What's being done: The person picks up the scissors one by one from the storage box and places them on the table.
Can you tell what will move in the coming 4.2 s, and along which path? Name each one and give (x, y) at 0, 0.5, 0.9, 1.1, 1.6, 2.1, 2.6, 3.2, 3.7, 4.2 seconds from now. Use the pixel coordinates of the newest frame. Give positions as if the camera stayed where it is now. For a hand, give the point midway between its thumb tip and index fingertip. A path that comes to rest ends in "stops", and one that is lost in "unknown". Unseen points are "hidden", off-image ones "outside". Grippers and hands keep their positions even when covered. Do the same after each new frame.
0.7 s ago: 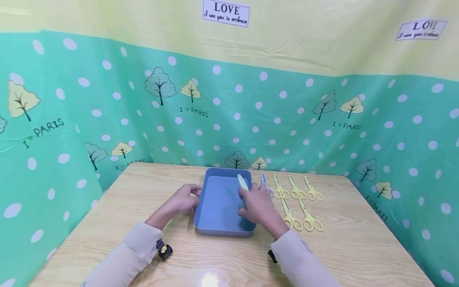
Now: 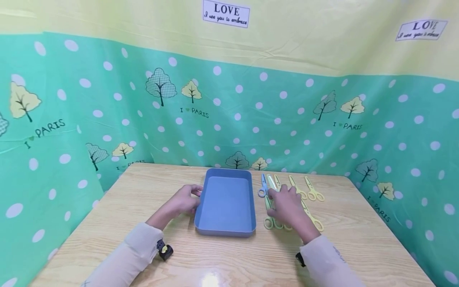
light green scissors: (273, 187) (296, 188) (309, 192) (315, 195) (323, 204) (323, 211) (325, 215) hidden hidden (328, 219)
right hand: (268, 206) (291, 209) (306, 214) (313, 216) (323, 223) (322, 228) (323, 228) (311, 212) (285, 205) (263, 199)

